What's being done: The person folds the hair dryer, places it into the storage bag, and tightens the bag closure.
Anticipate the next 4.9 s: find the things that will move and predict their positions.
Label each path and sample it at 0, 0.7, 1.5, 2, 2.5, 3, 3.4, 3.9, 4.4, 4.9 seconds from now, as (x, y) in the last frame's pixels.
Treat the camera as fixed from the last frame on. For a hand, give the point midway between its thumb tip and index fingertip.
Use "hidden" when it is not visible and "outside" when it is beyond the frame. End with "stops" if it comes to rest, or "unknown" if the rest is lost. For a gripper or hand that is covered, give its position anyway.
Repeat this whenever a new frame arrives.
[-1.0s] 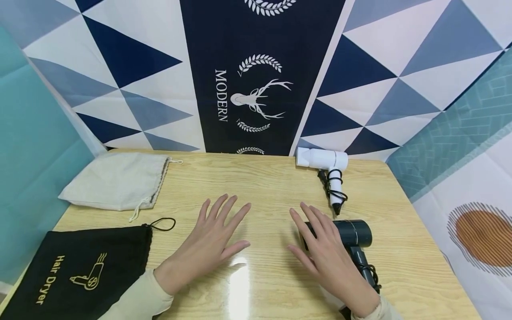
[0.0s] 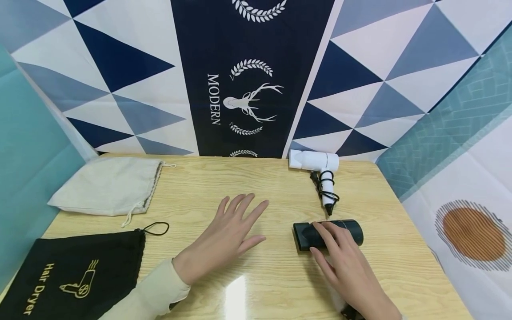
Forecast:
dark teal folding hair dryer: (344, 231) (344, 231) (344, 231) (344, 231) (344, 231) (342, 238) (337, 236) (340, 225) (332, 217) (326, 214)
left hand: (273, 220) (285, 217) (302, 220) (316, 222) (324, 223) (326, 233) (323, 235) (324, 221) (314, 214) (305, 213)
right hand: (320, 237) (344, 251) (362, 263) (363, 269) (361, 269) (360, 268) (358, 264) (360, 251) (351, 242) (346, 237)

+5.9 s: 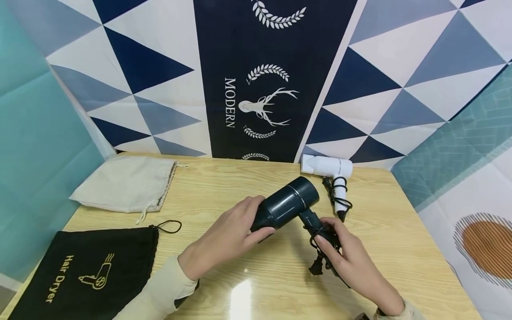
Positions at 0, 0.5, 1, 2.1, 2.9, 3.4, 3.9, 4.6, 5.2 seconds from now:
dark teal folding hair dryer: (296, 206) (277, 197) (258, 198) (254, 210) (256, 207) (258, 206) (261, 206) (265, 214) (262, 216)
left hand: (278, 214) (260, 204) (242, 200) (254, 202) (256, 199) (257, 198) (258, 197) (261, 205) (262, 202)
right hand: (325, 228) (309, 216) (293, 215) (291, 225) (294, 222) (296, 222) (298, 220) (304, 218) (303, 217)

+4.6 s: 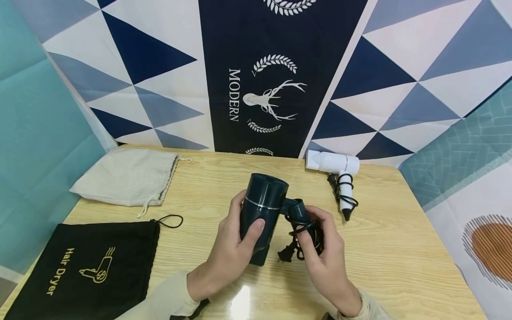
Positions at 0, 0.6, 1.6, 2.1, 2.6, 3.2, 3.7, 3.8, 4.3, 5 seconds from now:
dark teal folding hair dryer: (270, 215) (268, 217) (268, 225) (269, 227) (269, 229) (272, 240) (274, 245) (274, 245) (274, 239) (261, 221)
left hand: (266, 204) (268, 202) (269, 209) (270, 211) (269, 214) (272, 222) (274, 227) (274, 227) (275, 222) (261, 202)
right hand: (311, 219) (310, 218) (308, 222) (309, 223) (309, 224) (309, 231) (309, 234) (309, 233) (307, 230) (297, 222)

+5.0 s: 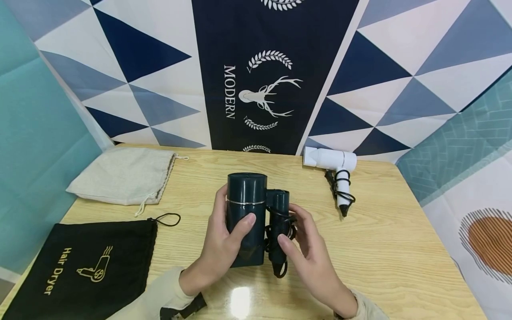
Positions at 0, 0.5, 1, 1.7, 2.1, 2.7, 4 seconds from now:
dark teal folding hair dryer: (257, 218) (244, 207) (248, 209) (252, 208) (255, 206) (260, 208) (254, 215)
left hand: (256, 199) (241, 187) (245, 190) (248, 190) (251, 189) (245, 207) (224, 221)
right hand: (293, 219) (279, 235) (280, 235) (285, 229) (291, 222) (303, 210) (298, 212)

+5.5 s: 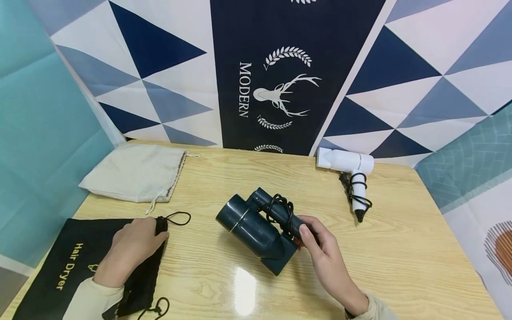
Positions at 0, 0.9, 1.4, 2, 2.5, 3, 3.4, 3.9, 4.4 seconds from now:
dark teal folding hair dryer: (260, 228) (253, 237) (247, 241) (233, 239) (209, 238) (202, 235) (194, 235) (178, 239) (172, 247)
black drawstring hair dryer bag: (101, 264) (99, 264) (93, 265) stops
left hand: (170, 240) (153, 230) (147, 230) (144, 232) (143, 230) (141, 231) (142, 232) (141, 229) (141, 225)
right hand: (306, 222) (297, 228) (289, 231) (276, 227) (252, 223) (243, 219) (232, 220) (217, 221) (211, 226)

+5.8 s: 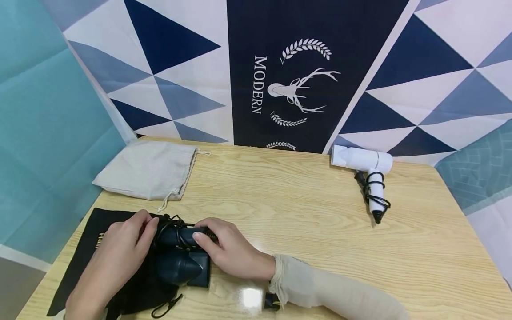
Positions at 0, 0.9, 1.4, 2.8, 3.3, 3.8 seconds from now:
dark teal folding hair dryer: (174, 254) (171, 259) (174, 270) hidden hidden hidden
black drawstring hair dryer bag: (115, 261) (118, 258) (110, 262) (123, 251) (125, 262) (128, 259)
left hand: (162, 224) (165, 226) (171, 228) (180, 234) (189, 241) (190, 246)
right hand: (201, 232) (192, 233) (181, 239) (171, 250) (167, 256) (177, 249)

